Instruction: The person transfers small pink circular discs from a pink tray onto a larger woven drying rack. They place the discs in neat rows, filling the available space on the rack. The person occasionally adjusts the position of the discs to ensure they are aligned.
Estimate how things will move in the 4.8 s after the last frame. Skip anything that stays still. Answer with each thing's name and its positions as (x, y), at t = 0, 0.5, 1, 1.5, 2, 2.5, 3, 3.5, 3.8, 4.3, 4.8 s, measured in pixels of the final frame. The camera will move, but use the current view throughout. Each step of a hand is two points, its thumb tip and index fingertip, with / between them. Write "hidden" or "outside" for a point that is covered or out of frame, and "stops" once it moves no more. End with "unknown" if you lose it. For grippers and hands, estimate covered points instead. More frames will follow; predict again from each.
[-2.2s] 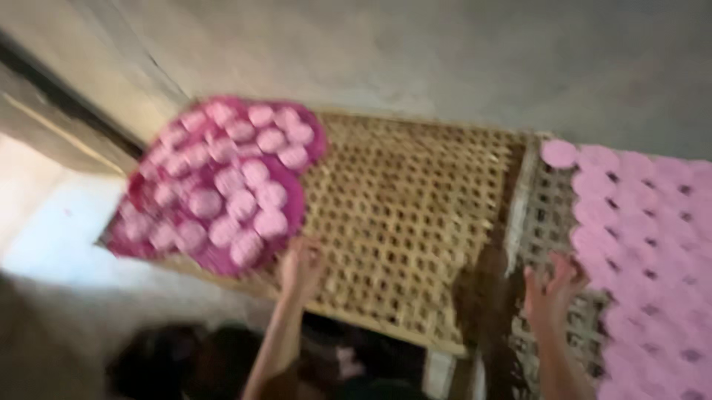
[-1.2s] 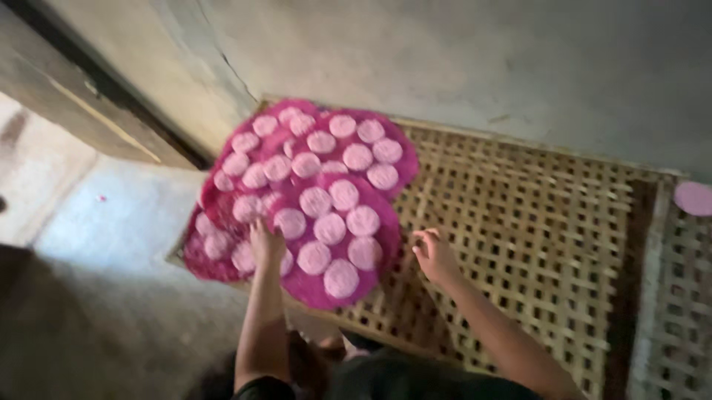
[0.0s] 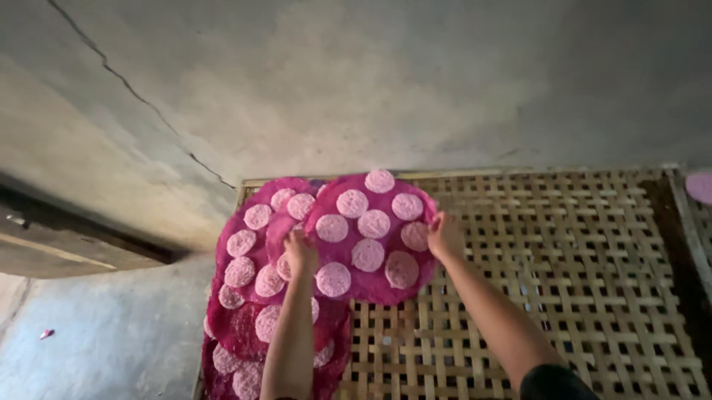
round magenta plastic sheet: (369, 237) (367, 237) (527, 299) (652, 333) stops
round magenta plastic sheet: (373, 244) (368, 245) (521, 301) hidden hidden hidden hidden hidden hidden hidden hidden
small pink disc: (407, 207) (404, 203) (554, 249) (665, 285) outside outside outside stops
small pink disc: (379, 181) (381, 183) (510, 212) (579, 226) (579, 226) (529, 213) (658, 252) outside outside outside outside
small pink disc: (417, 236) (404, 231) (583, 313) (711, 372) (711, 372) (711, 372) (711, 372) (693, 365) (710, 378) outside outside
small pink disc: (353, 203) (354, 204) (513, 256) (569, 269) (634, 283) (634, 283) (634, 283) (634, 283) (634, 283) (634, 283) (642, 283)
small pink disc: (374, 223) (372, 224) (539, 290) (683, 332) stops
small pink disc: (332, 228) (333, 225) (491, 274) (618, 299) stops
small pink disc: (368, 254) (365, 254) (528, 323) (673, 360) stops
small pink disc: (402, 269) (395, 266) (560, 354) outside stops
small pink disc: (333, 279) (331, 273) (476, 333) (559, 352) stops
left hand: (309, 237)/(304, 235) (310, 224)/(304, 225) (457, 271)/(453, 262) (654, 285)/(629, 262) outside (526, 218)/(512, 201) (647, 267)/(639, 246) (663, 362)/(667, 330) (686, 373)/(671, 350) outside/(704, 309) (629, 295)/(614, 281)
right hand: (428, 227)/(436, 220) (424, 220)/(429, 220) (613, 312)/(615, 308) outside outside outside outside outside outside outside outside

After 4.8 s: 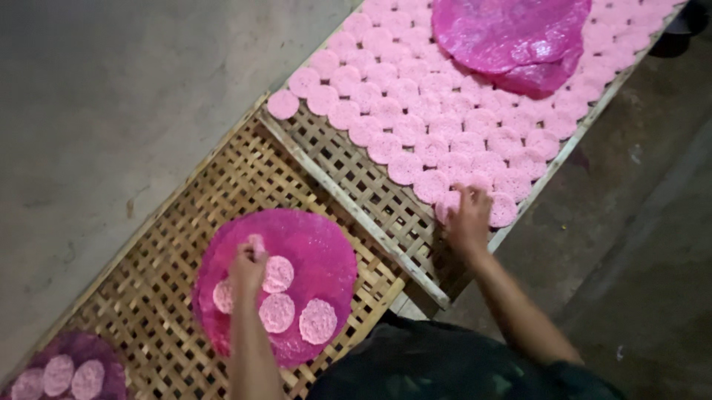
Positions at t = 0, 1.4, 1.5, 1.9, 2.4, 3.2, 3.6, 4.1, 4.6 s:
small pink disc: (256, 246) (485, 219) stops
small pink disc: (276, 273) (276, 273) (288, 263) (308, 182) (308, 103) (316, 108) stops
small pink disc: (225, 296) (225, 296) (225, 296) (225, 296) (243, 278) (292, 169) (294, 176) (331, 124) (338, 123)
small pink disc: (276, 312) (276, 312) (276, 312) (276, 312) (276, 312) (286, 283) (297, 301) (291, 255) (327, 187)
left hand: (267, 254)/(257, 250) (276, 270)/(260, 266) (293, 280)/(278, 279) (267, 257)/(257, 255) (234, 283)/(227, 284) (303, 276)/(281, 253) (292, 304)/(284, 299) (287, 253)/(287, 247) (328, 192)/(318, 182)
right hand: (445, 206)/(456, 186) (394, 222)/(390, 210) (360, 247)/(352, 231) (318, 189)/(312, 188) (317, 96)/(315, 87) (310, 141)/(309, 143) (297, 166)/(290, 158) (334, 112)/(332, 103) (334, 171)/(328, 187)

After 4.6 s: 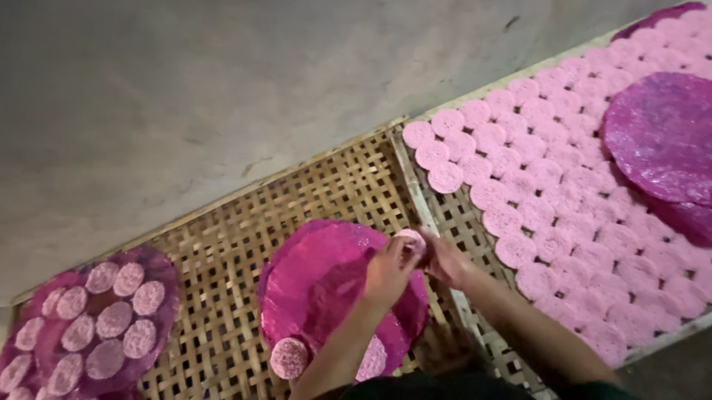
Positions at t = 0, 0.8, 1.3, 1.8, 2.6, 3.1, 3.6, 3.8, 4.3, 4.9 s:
round magenta plastic sheet: (339, 302) (339, 302) (339, 302) (339, 302) (338, 299) (474, 210) (587, 182) (635, 170) stops
small pink disc: (409, 242) (453, 215) stops
small pink disc: (372, 359) (372, 345) (455, 231) (464, 246) stops
small pink disc: (289, 358) (289, 358) (276, 364) (323, 342) (482, 265) (484, 266) (485, 268) (489, 270) (468, 269) (468, 269)
small pink disc: hidden hidden hidden hidden hidden (371, 291) (371, 291) (381, 290) (483, 306) (481, 311)
small pink disc: hidden hidden hidden hidden hidden (375, 336) (375, 336) (375, 336) (375, 336) (393, 353)
left hand: (413, 255)/(406, 240) (378, 336)/(372, 327) (306, 351)/(296, 316) (328, 358)/(329, 344) (397, 331)/(392, 328) (376, 332)/(365, 309) (366, 288)/(349, 270) (371, 289)/(360, 280) (447, 318)/(440, 294) (402, 356)/(397, 345)
right hand: (424, 231)/(410, 241) (427, 272)/(429, 272) (462, 232)/(462, 224) (411, 310)/(408, 326) (462, 276)/(473, 263) (559, 204)/(547, 203) unknown

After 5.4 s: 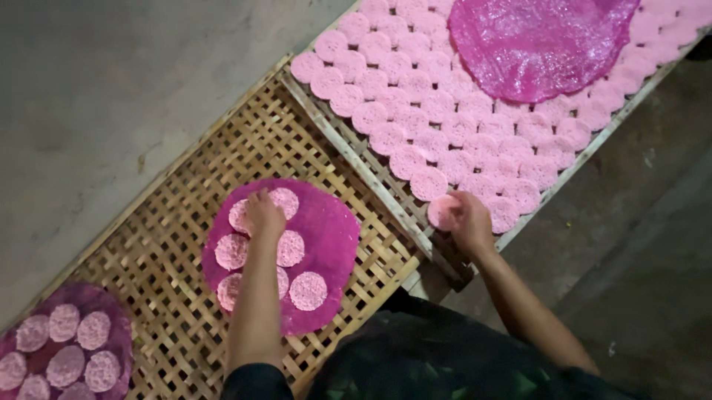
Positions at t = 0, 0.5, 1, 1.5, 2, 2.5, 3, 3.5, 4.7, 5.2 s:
small pink disc: (283, 202) (376, 222) (472, 236) (485, 212) stops
small pink disc: (308, 291) (308, 291) (303, 291) (351, 232) (338, 109) (348, 106) stops
small pink disc: (243, 216) (243, 216) (243, 216) (243, 216) (246, 191) (268, 165) (353, 139) (367, 122) stops
small pink disc: (288, 248) (288, 248) (288, 248) (288, 248) (288, 248) (288, 248) (290, 232) (326, 207) (387, 141) (387, 141)
small pink disc: (231, 251) (231, 251) (231, 251) (231, 251) (231, 251) (231, 251) (231, 251) (231, 251) (363, 191) (405, 163)
small pink disc: (278, 282) (278, 282) (278, 282) (278, 282) (278, 282) (278, 282) (278, 282) (278, 282) (278, 282) (284, 253)
left hand: (282, 207)/(263, 189) (369, 241)/(358, 229) (300, 292)/(298, 271) (353, 238)/(342, 231) (250, 196)/(224, 183) (276, 170)/(266, 156) (279, 230)/(262, 213) (313, 210)/(304, 204) (315, 222)/(305, 208) (286, 249)/(279, 240)
right hand: (449, 212)/(453, 195) (410, 239)/(399, 238) (474, 238)/(483, 222) (375, 221)/(359, 229) (341, 106)/(340, 95) (310, 142)/(311, 136) (359, 133)/(358, 126) (335, 180)/(331, 189) (362, 184)/(355, 179) (399, 156)/(406, 143)

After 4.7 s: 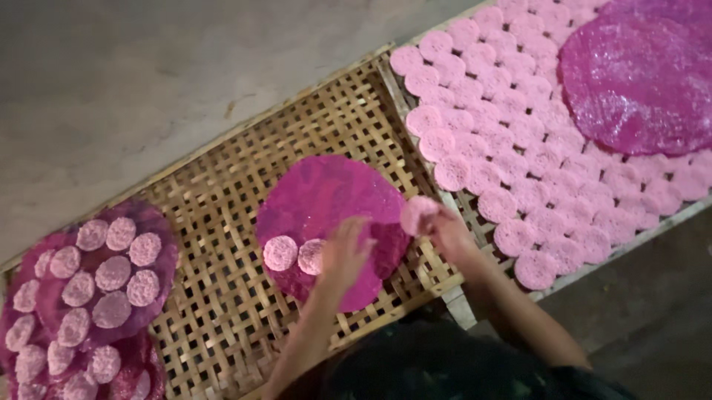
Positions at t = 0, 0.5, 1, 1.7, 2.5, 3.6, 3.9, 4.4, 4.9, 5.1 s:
round magenta plastic sheet: (333, 231) (333, 231) (333, 231) (333, 231) (333, 231) (525, 116) (664, 55) (678, 78) stops
small pink disc: (419, 216) (473, 202) stops
small pink disc: (313, 257) (326, 252) (475, 230) (501, 227) (490, 226) stops
small pink disc: (280, 253) (280, 253) (280, 253) (369, 260) (490, 270) (513, 253) stops
small pink disc: (142, 288) (142, 288) (142, 288) (142, 288) (142, 288) (142, 288) (142, 288) (142, 288) (168, 285) (163, 287)
left hand: (371, 243)/(364, 224) (331, 254)/(326, 242) (472, 224)/(466, 207) (320, 238)/(308, 214) (453, 269)/(450, 249) (477, 274)/(450, 257) (422, 315)/(404, 313) (271, 307)/(243, 310) (157, 307)/(143, 316) (145, 296)/(138, 300)
right hand: (426, 215)/(419, 206) (473, 198)/(484, 186) (482, 237)/(477, 235) (499, 229)/(524, 210) (493, 282)/(497, 269) (639, 101)/(622, 95) outside (591, 152)/(610, 138) (477, 273)/(478, 267) (446, 314)/(447, 309)

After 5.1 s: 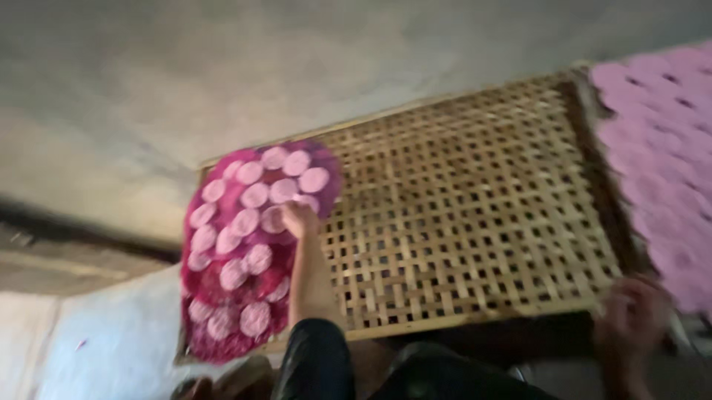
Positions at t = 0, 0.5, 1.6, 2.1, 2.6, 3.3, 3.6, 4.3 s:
small pink disc: (305, 206) (577, 285) outside stops
left hand: (302, 200)/(294, 202) (586, 309)/(586, 294) outside outside outside outside outside outside
right hand: (617, 295)/(620, 291) (599, 293)/(587, 286) outside outside outside outside outside outside

